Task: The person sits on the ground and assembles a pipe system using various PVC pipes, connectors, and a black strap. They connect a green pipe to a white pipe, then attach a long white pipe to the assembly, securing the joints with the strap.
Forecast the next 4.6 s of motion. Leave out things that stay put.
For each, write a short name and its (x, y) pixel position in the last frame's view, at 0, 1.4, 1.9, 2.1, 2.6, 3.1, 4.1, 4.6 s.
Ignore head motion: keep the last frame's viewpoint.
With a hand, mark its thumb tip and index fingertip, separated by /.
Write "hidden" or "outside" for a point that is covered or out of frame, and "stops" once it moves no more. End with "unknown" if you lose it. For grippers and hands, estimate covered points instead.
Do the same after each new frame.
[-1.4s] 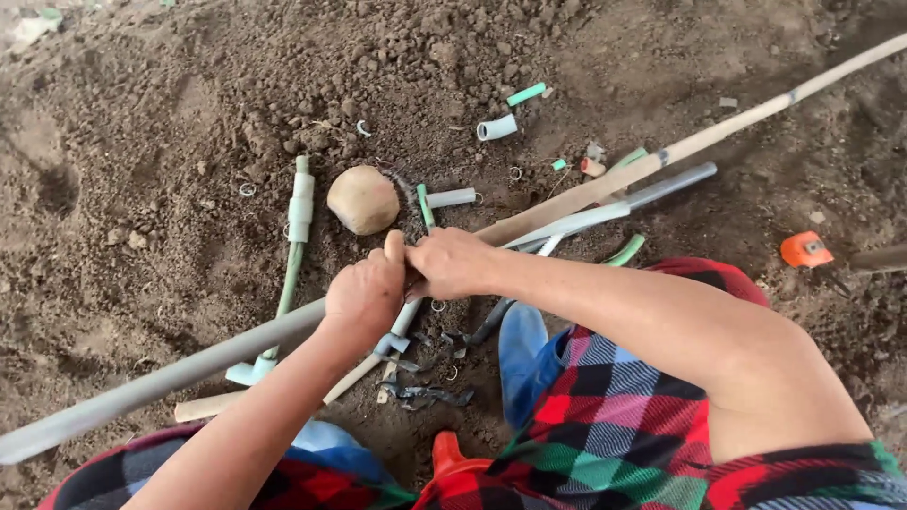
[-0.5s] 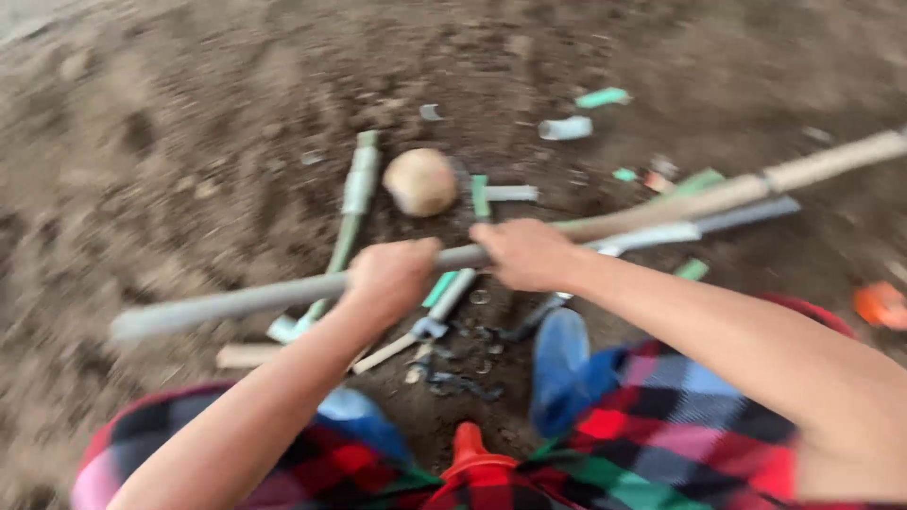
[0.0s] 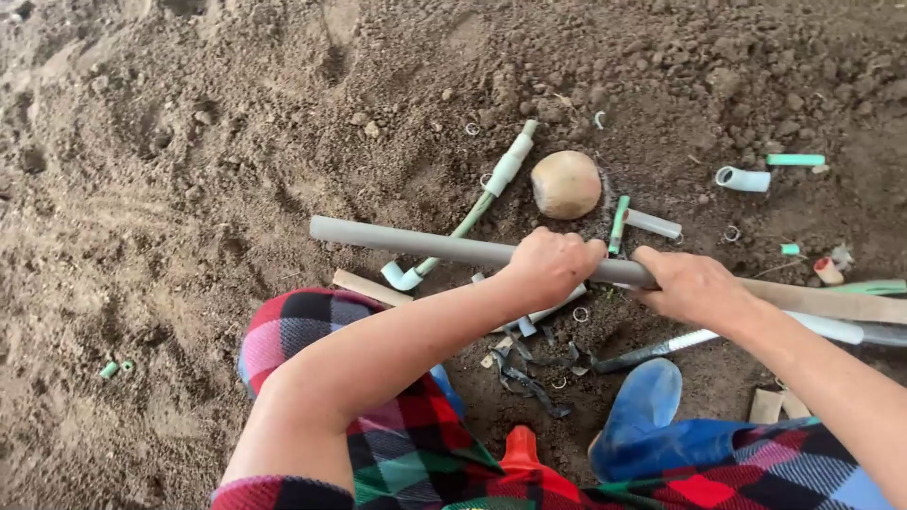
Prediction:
long tan pipe: (815, 300) outside outside outside outside (866, 310) (816, 312) (816, 312)
gray PVC pipe: (489, 254) (616, 251) (633, 273) (635, 286) (612, 301) (558, 295) (548, 301) (548, 301)
pale gray pipe with green tip: (808, 324) (808, 324) (808, 324) (808, 324) (808, 324) (808, 324) (706, 164) (547, 175)
left hand: (578, 278)/(584, 257) (490, 257)/(487, 238) (552, 283)/(550, 257) (568, 292)/(565, 268) (529, 297)/(539, 257) (488, 286)/(495, 240) (493, 275)/(483, 240) (539, 243)/(523, 177)
right hand: (635, 294)/(650, 279) (690, 286)/(687, 276) (726, 301)/(719, 284) (688, 304)/(680, 284) (664, 314)/(658, 297) (630, 314)/(633, 300) (690, 177)/(703, 174) (602, 165)/(618, 164)

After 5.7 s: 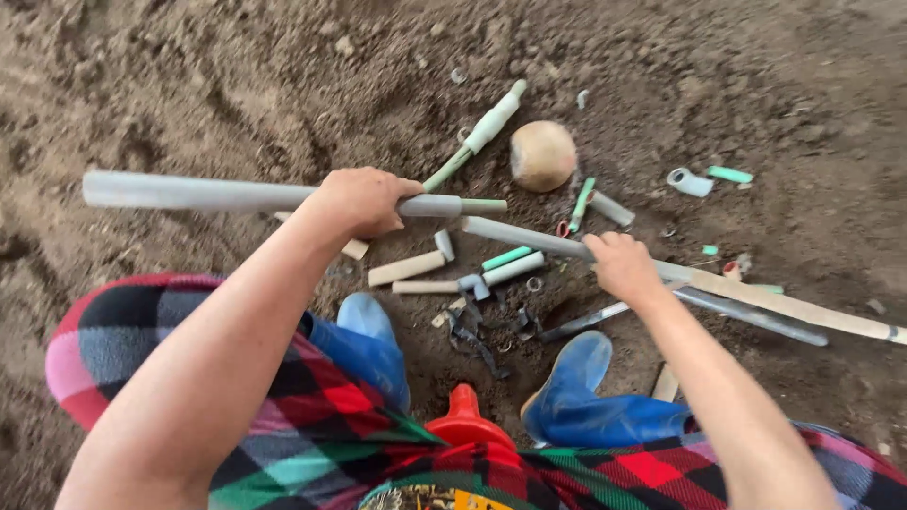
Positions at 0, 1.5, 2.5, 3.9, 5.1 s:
long tan pipe: (779, 303) (811, 298) (817, 300) (815, 306) (835, 308)
gray PVC pipe: (556, 245) (635, 246) (640, 248) (628, 259) (614, 275)
pale gray pipe with green tip: (291, 198) (341, 186) (342, 179) (378, 201) (416, 236)
left hand: (402, 225)/(422, 191) (440, 214)/(453, 207) (444, 216)/(459, 200) (467, 233)/(490, 204) (456, 248)/(469, 229)
right hand: (597, 270)/(590, 245) (667, 266)/(659, 250) (667, 266)/(661, 253) (653, 277)/(648, 257) (728, 293)/(722, 302)

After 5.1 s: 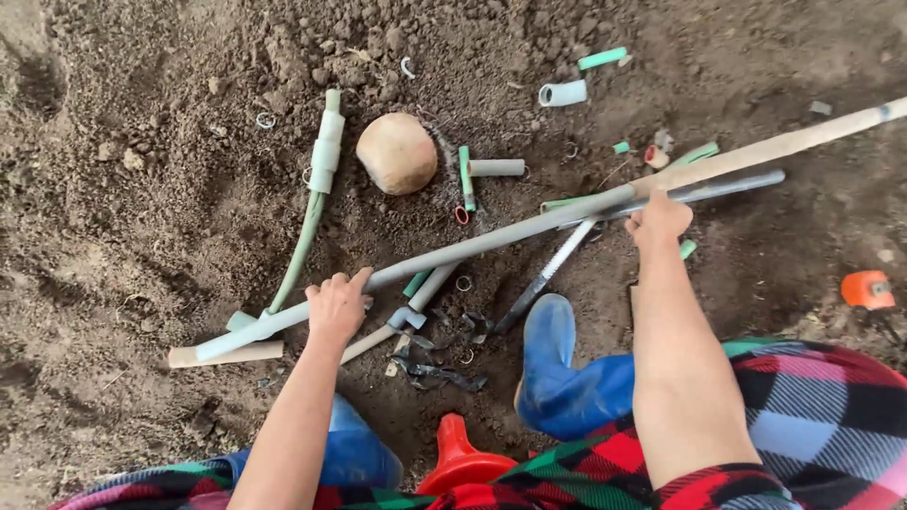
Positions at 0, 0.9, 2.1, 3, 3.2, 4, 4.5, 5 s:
long tan pipe: (772, 147) (720, 166) (687, 180) stops
gray PVC pipe: (546, 221) (545, 216) (527, 229) stops
pale gray pipe with green tip: (323, 305) (324, 304) (293, 321) stops
black rubber strap: (442, 374) (442, 374) (420, 365) (365, 264) (359, 266) (408, 388) stops
black rubber strap: (473, 327) (473, 327) (473, 327) (473, 327) (473, 327) (462, 331) (426, 340) (403, 297)
left hand: (364, 299)/(367, 272) (381, 290)/(377, 255) (344, 353)/(325, 315) (323, 259)/(332, 260) (300, 239)/(310, 245) (421, 388)/(413, 367) (403, 367)/(383, 358) (396, 337)/(393, 265)
right hand: (655, 192)/(655, 202) (652, 185)/(643, 182) (423, 386)/(430, 380) (366, 303)/(370, 289) (360, 314)/(361, 296) (463, 333)/(467, 329) (440, 334)/(445, 326) (395, 302)/(396, 306)

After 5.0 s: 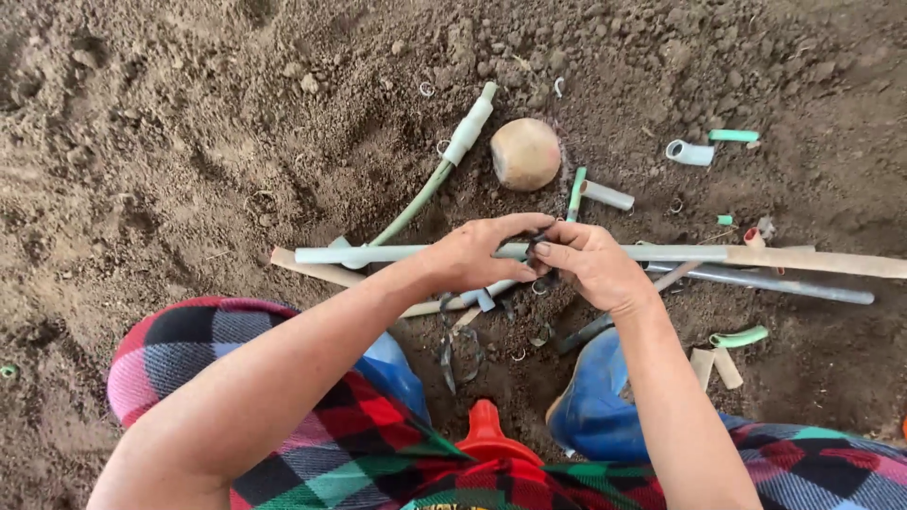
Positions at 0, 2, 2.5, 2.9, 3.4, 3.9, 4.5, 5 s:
gray PVC pipe: (638, 254) (638, 254) (638, 254) (638, 254) (638, 254) (604, 251) (588, 245) (602, 252)
pale gray pipe with green tip: (397, 254) (397, 254) (397, 254) (397, 254) (397, 254) (393, 246) (355, 219) (319, 232)
black rubber strap: (537, 248) hidden hidden hidden (518, 288) (445, 264) (452, 271) (458, 264)

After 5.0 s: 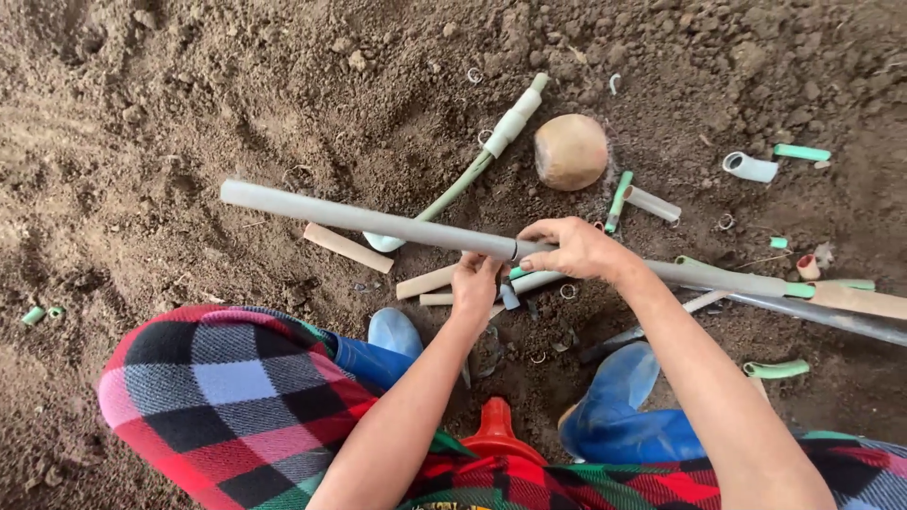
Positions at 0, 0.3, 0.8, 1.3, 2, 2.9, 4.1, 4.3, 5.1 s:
gray PVC pipe: (659, 271) (668, 279) (669, 268) (674, 272) (669, 268) (661, 282) (666, 294) (666, 292) (674, 287)
pale gray pipe with green tip: (368, 221) (369, 232) (386, 216) (406, 224) (401, 221) (402, 260) (404, 278) (405, 266) (404, 249)
black rubber strap: (503, 266) (508, 269) (523, 261) (518, 267) (527, 258) (529, 267) (533, 285) (531, 281) (539, 270)
left hand: (495, 255)/(498, 257) (509, 256)/(512, 252) (519, 269)/(522, 263) (506, 243)/(503, 245) (520, 260)/(505, 250) (532, 233)/(531, 252) (533, 228)/(522, 227) (527, 308)/(518, 310) (535, 283)/(531, 266)
right hand: (517, 265)/(516, 235) (523, 268)/(511, 235) (534, 260)/(522, 230) (541, 268)/(535, 240) (536, 258)/(534, 231) (532, 285)/(532, 259) (536, 297)/(528, 270) (537, 297)/(531, 266) (545, 285)/(536, 257)

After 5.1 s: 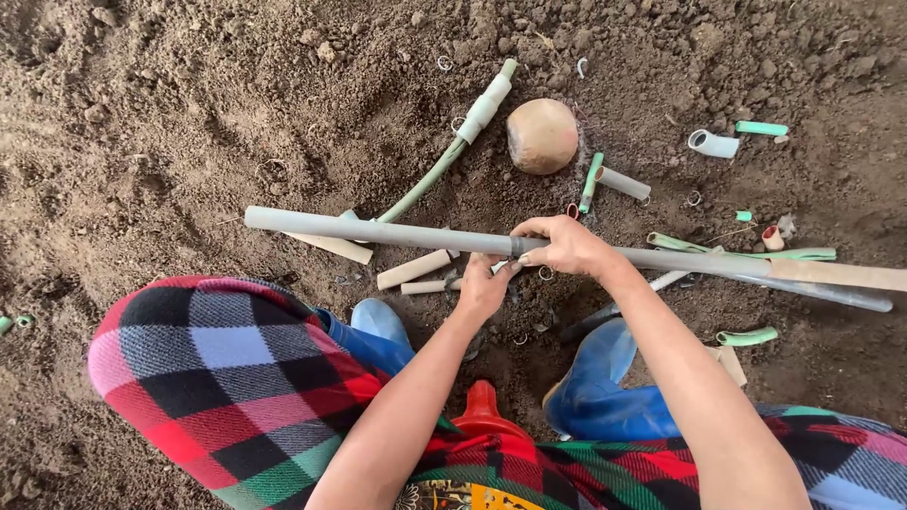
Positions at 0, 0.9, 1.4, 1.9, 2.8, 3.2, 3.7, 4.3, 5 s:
pale gray pipe with green tip: (380, 232) (383, 231) (387, 247) (388, 262) (388, 260) (380, 244) (381, 238) (387, 242) (387, 269)
black rubber strap: (516, 249) (514, 244) (513, 254) (511, 262) (507, 265) (511, 257) (508, 253) (512, 250) (506, 268)
left hand: (512, 262)/(508, 246) (512, 264)/(515, 273) (508, 262)/(515, 269) (504, 234)/(510, 254) (508, 294)/(499, 302) (507, 267)/(493, 241) (511, 275)/(515, 283) (516, 265)/(511, 273) (501, 265)/(488, 269)
right hand: (521, 262)/(512, 236) (519, 255)/(511, 227) (504, 268)/(505, 240) (514, 277)/(510, 253) (509, 275)/(499, 252) (516, 272)/(506, 244) (517, 262)/(506, 237) (512, 260)/(503, 237) (504, 278)/(497, 254)

